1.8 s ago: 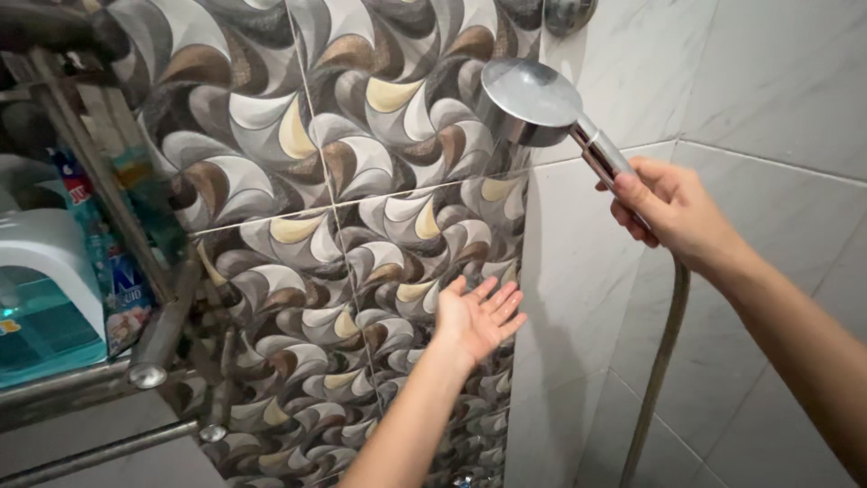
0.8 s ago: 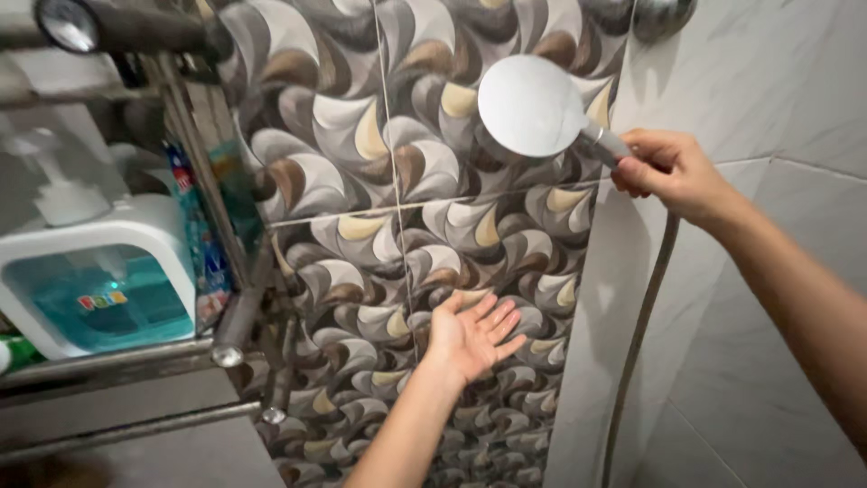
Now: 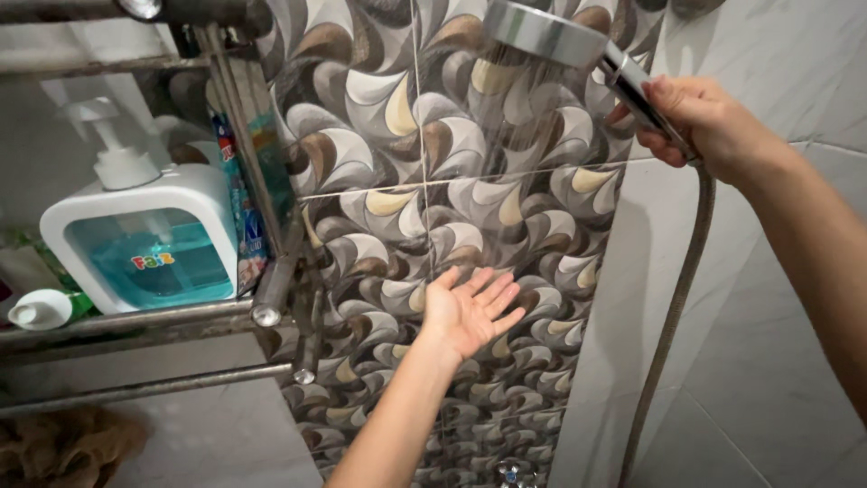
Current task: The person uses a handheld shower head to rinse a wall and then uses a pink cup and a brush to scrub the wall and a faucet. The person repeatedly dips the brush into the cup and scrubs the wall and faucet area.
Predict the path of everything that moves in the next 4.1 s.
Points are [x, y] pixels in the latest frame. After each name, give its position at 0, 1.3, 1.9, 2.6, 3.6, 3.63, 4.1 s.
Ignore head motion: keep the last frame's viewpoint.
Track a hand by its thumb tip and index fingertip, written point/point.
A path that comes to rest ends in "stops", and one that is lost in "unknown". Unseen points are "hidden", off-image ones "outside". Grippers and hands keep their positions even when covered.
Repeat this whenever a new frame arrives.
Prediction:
chrome handheld shower head: [576, 49] [450, 145] [354, 156] [472, 168] [733, 158] [749, 158] [820, 163]
left hand: [456, 268]/[493, 268] [366, 345]/[405, 339] [335, 357]/[371, 348] [416, 349]/[444, 345] [537, 327]/[571, 331] [540, 326]/[574, 330] [571, 319]/[604, 322]
right hand: [655, 80]/[620, 120] [502, 180]/[506, 185] [421, 195]/[428, 195] [533, 202]/[541, 208] [773, 180]/[779, 200] [778, 177]/[783, 198] [820, 161]/[817, 181]

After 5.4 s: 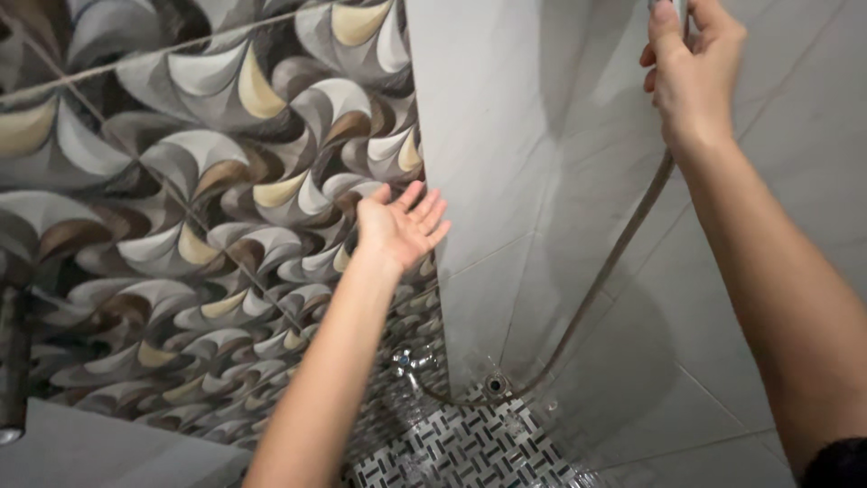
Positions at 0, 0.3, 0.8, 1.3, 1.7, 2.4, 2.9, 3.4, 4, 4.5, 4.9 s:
chrome handheld shower head: [669, 16] [610, 52] [441, 65] [283, 102] [134, 132] [216, 311] [253, 375] [106, 346] [61, 320] [212, 361] [327, 381]
left hand: [386, 187]/[423, 181] [357, 211]/[396, 207] [291, 235]/[340, 228] [204, 278]/[258, 260] [122, 304]/[175, 282] [331, 409]/[294, 373] [294, 463]/[262, 432] [155, 443]/[133, 442] [113, 417]/[91, 415] [238, 445]/[229, 445] [338, 450]/[333, 449]
right hand: [660, 1]/[652, 21] [604, 53]/[596, 57] [438, 82]/[431, 78] [286, 123]/[288, 116] [143, 170]/[155, 162] [254, 381]/[254, 357] [259, 420]/[243, 422] [115, 387]/[85, 393] [70, 355]/[44, 362] [247, 378]/[241, 382] [392, 401]/[384, 380]

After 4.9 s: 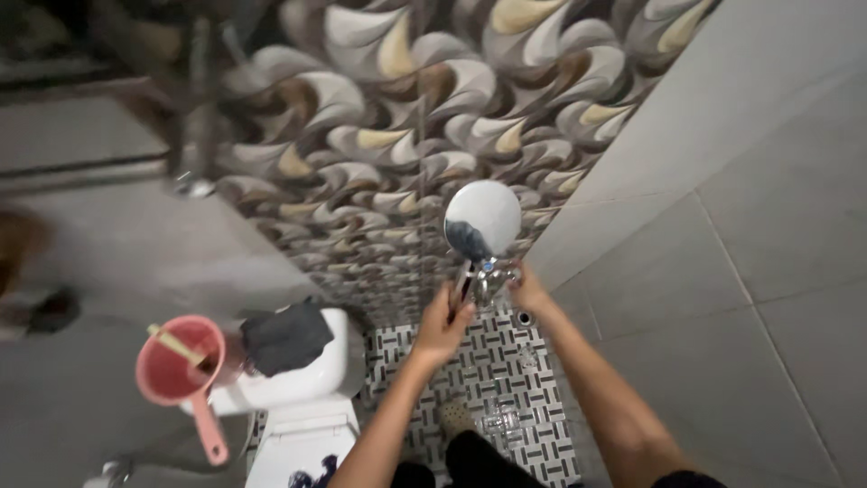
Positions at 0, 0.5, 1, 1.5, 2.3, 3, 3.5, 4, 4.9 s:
chrome handheld shower head: [478, 236] [504, 255] [523, 244] [635, 146] hidden hidden hidden hidden hidden
pink plastic cup with handle: [183, 365] [183, 365] [183, 365] [183, 365] [183, 365] [183, 365] [183, 365] [183, 365] [131, 355]
small cream-handled brush: [180, 348] [180, 348] [180, 348] [180, 348] [180, 348] [180, 348] [180, 348] [180, 348] [118, 347]
left hand: [472, 305]/[463, 300] [489, 309]/[481, 303] [499, 307]/[493, 293] [565, 257]/[560, 209] outside outside [576, 123]/[543, 40] [402, 357]/[372, 318] [163, 387]/[174, 397]
right hand: [503, 272]/[503, 249] [503, 288]/[505, 297] [506, 272]/[511, 286] [590, 194]/[595, 171] unknown

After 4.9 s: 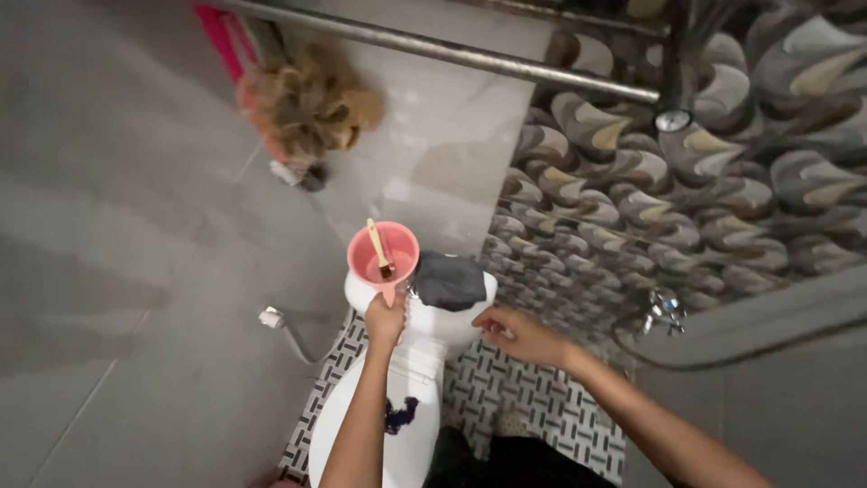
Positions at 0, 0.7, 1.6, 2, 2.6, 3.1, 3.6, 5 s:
pink plastic cup with handle: [383, 258] [579, 379] [624, 369] [628, 284] [634, 262] [605, 260] [584, 261] [595, 243]
small cream-handled brush: [379, 248] [599, 349] [746, 354] outside [776, 195] [733, 214] [741, 187] [750, 133]
left hand: [406, 292]/[401, 304] [550, 420]/[536, 403] [612, 416]/[617, 396] [617, 340]/[625, 315] [604, 312]/[621, 289] [579, 311]/[599, 287] [565, 318]/[587, 293] [567, 301]/[588, 280]
right hand: [485, 336]/[477, 325] [601, 349]/[611, 329] [698, 375]/[694, 358] [848, 257]/[857, 248] [780, 218]/[789, 213] [745, 238]/[748, 232] [755, 231]/[740, 224] [746, 193]/[732, 186]

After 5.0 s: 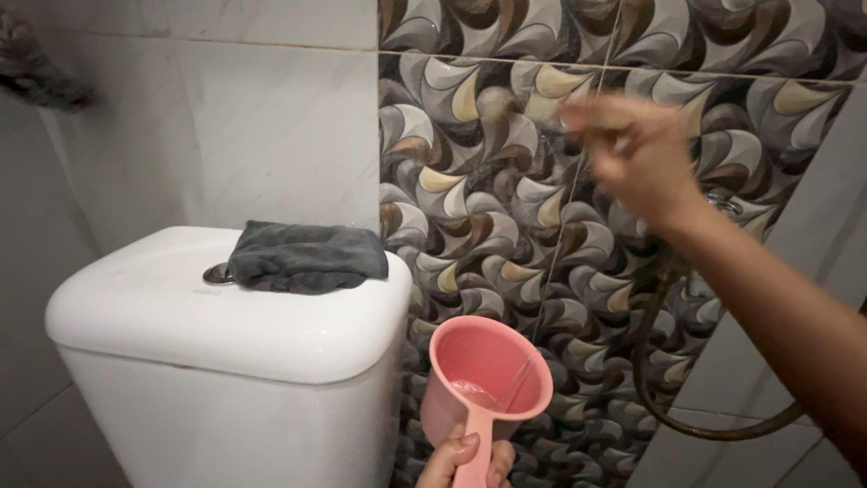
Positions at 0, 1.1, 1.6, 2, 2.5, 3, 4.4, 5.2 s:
pink plastic cup with handle: [486, 375] [504, 334] [474, 336] [473, 349] [475, 358] [490, 371] [507, 377] [526, 382]
small cream-handled brush: [549, 108] [512, 99] [484, 124] [465, 142] [442, 162] [457, 213] [505, 264] [588, 209]
left hand: [470, 440]/[490, 402] [496, 395]/[537, 407] [472, 407]/[494, 414] [478, 417]/[496, 413] [489, 426]/[501, 420] [494, 435]/[507, 437] [513, 444]/[527, 446] [523, 448]/[535, 449]
right hand: [574, 127]/[557, 118] [522, 115]/[511, 115] [488, 153]/[486, 153] unknown

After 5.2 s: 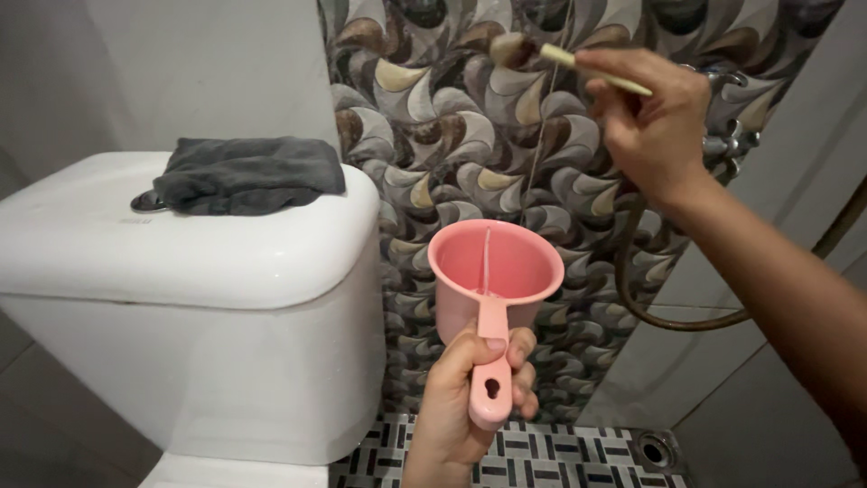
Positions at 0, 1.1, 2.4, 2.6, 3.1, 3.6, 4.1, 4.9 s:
pink plastic cup with handle: [494, 272] [498, 275] [481, 322] [465, 326] [452, 334] [446, 345] [459, 350] [443, 350]
small cream-handled brush: [569, 60] [592, 120] [550, 181] [522, 237] [534, 253] [514, 288] [502, 288] [521, 305]
left hand: [492, 338]/[505, 338] [493, 342]/[510, 341] [449, 392]/[469, 398] [441, 390]/[460, 402] [413, 407]/[436, 401] [407, 412]/[428, 409] [415, 417]/[439, 409] [404, 414]/[424, 415]
right hand: [598, 92]/[573, 77] [606, 142]/[594, 132] [569, 197]/[556, 184] [540, 257]/[529, 237] [560, 267]/[541, 251] [547, 297]/[522, 282] [522, 308]/[507, 298] [543, 308]/[524, 296]

